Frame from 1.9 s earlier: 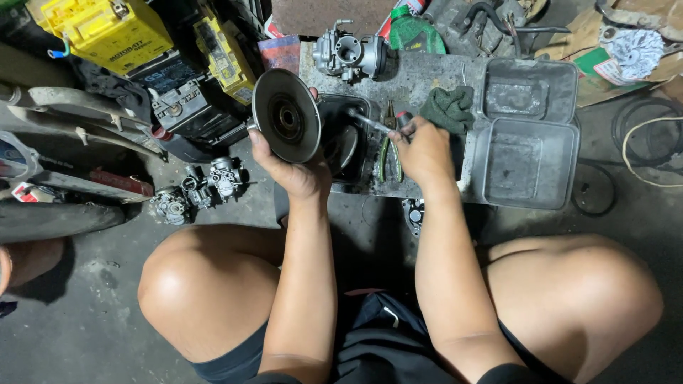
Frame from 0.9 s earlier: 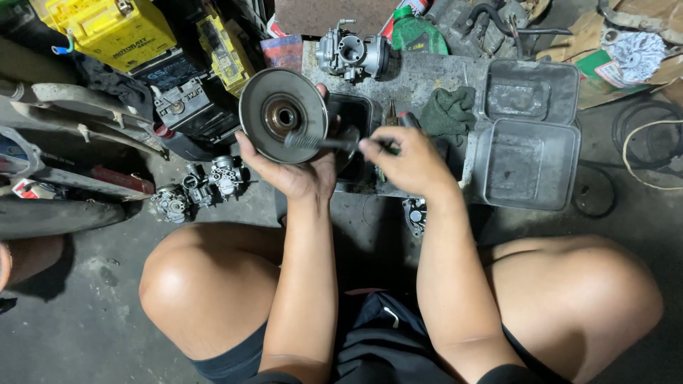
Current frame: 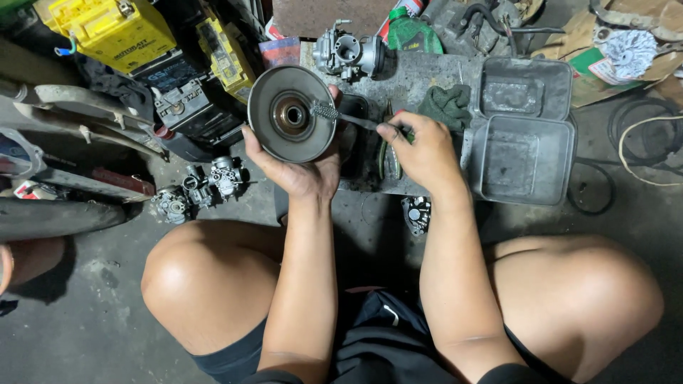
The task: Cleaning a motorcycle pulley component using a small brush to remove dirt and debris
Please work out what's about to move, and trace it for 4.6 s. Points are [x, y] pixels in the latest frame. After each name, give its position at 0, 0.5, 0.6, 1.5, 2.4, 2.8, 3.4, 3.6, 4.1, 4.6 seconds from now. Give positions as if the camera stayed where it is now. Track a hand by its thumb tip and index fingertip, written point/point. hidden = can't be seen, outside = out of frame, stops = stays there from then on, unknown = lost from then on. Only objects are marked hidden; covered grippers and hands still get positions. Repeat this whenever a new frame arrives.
round metal pulley half: [292, 114] [305, 113] [302, 114] [312, 116] [314, 117] [311, 117] [314, 117] [315, 116] [312, 117] [318, 117]
small dark toothbrush: [359, 122] [344, 138] [358, 136] [362, 127] [346, 128] [358, 128] stops
left hand: [232, 128]/[270, 88] [242, 124]/[288, 87] [245, 124]/[290, 87] [255, 123]/[301, 87] [257, 125]/[300, 85] [254, 128]/[297, 88] [254, 122]/[302, 88] [257, 122]/[302, 88] [257, 126]/[300, 89] [258, 124]/[308, 89]
right hand: [382, 129]/[386, 134] [369, 144]/[371, 145] [387, 140]/[386, 143] [388, 129]/[386, 142] [371, 134]/[373, 145] [383, 130]/[385, 146] [386, 131]/[387, 145] [378, 136]/[379, 149] [386, 132]/[387, 146] [384, 137]/[385, 147]

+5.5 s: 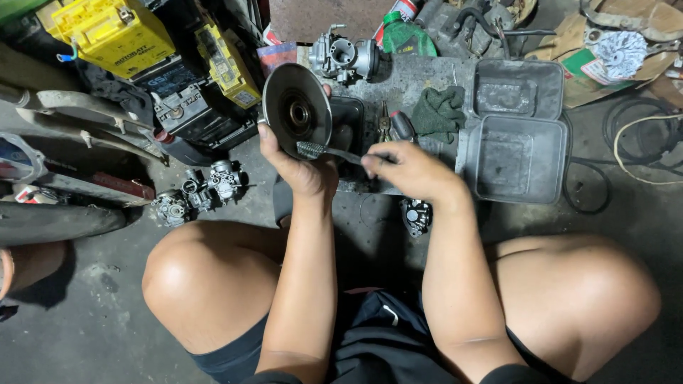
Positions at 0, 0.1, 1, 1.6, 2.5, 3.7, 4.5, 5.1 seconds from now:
round metal pulley half: [297, 112] [293, 114] [293, 117] [300, 116] [310, 118] [302, 119] [290, 119] [282, 120]
small dark toothbrush: [344, 155] [341, 157] [350, 135] [355, 123] [369, 124] [363, 133] [365, 131] [367, 117]
left hand: [253, 125]/[283, 87] [253, 129]/[282, 91] [253, 129]/[279, 92] [245, 125]/[291, 91] [258, 109]/[313, 96] [251, 130]/[286, 89] [258, 134]/[276, 91] [235, 135]/[259, 88]
right hand: [366, 157]/[370, 172] [362, 162]/[367, 180] [376, 144]/[378, 161] [374, 133]/[376, 144] [395, 130]/[392, 133] [382, 140]/[383, 148] [384, 142]/[387, 140] [384, 125]/[384, 135]

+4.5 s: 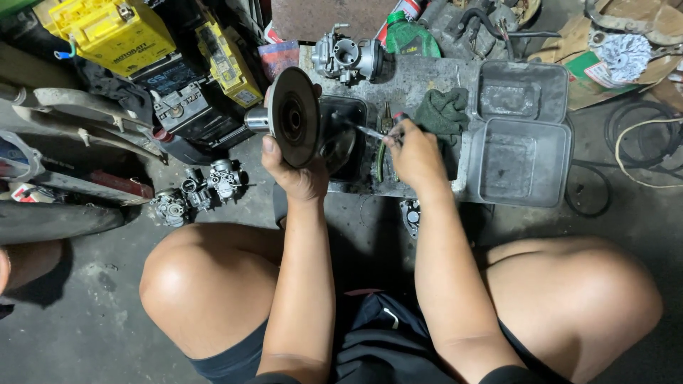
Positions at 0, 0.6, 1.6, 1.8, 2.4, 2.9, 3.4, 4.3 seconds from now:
small dark toothbrush: [367, 130] [369, 116] [338, 155] [339, 150] [359, 135] [356, 157] [363, 120] [350, 111]
left hand: [260, 133]/[279, 89] [236, 134]/[262, 86] [230, 138]/[258, 94] [235, 140]/[262, 88] [244, 137]/[274, 86] [251, 139]/[281, 87] [267, 141]/[288, 89] [250, 134]/[283, 90]
right hand: [386, 142]/[389, 139] [386, 124]/[386, 134] [361, 159]/[366, 170] [359, 151]/[367, 168] [378, 140]/[382, 148] [376, 159]/[383, 177] [384, 129]/[388, 140] [371, 120]/[372, 127]

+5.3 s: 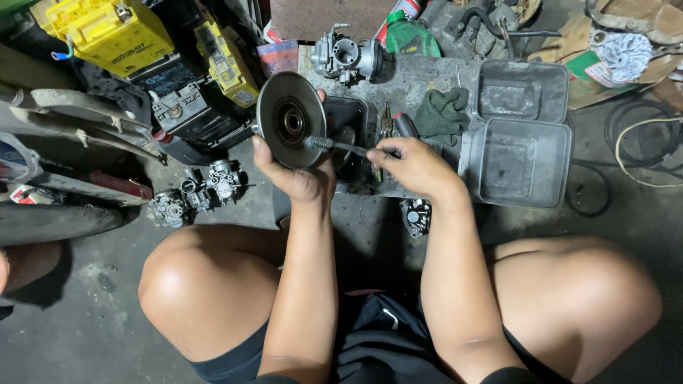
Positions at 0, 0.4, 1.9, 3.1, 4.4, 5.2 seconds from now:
round metal pulley half: [291, 121] [302, 118] [309, 120] [334, 120] [337, 125] [329, 123]
small dark toothbrush: [351, 148] [363, 126] [360, 139] [370, 130] [362, 143] [357, 162]
left hand: [248, 138]/[269, 92] [280, 134]/[284, 90] [260, 130]/[297, 91] [276, 122]/[327, 91] [279, 123]/[335, 94] [269, 126]/[326, 92]
right hand: [374, 154]/[378, 172] [382, 133]/[385, 140] [379, 143]/[381, 150] [394, 137]/[388, 137] [385, 146]/[382, 152] [383, 166]/[378, 166]

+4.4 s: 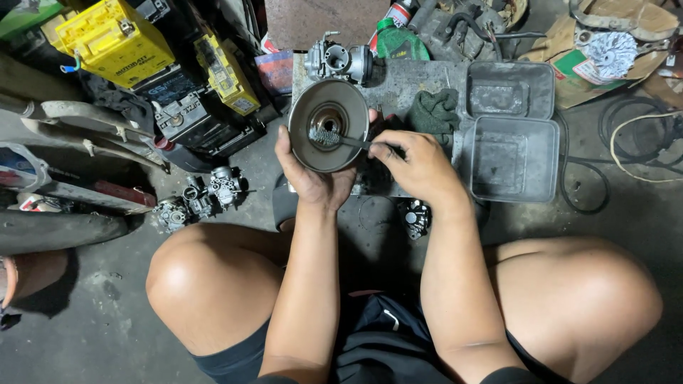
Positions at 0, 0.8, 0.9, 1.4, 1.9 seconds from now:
small dark toothbrush: [354, 143] [349, 161] [347, 166] [355, 166] [371, 159]
right hand: [376, 145]/[373, 152] [375, 164]/[371, 165] [374, 166]/[368, 170] [381, 166]/[376, 170] [392, 165]/[394, 158]

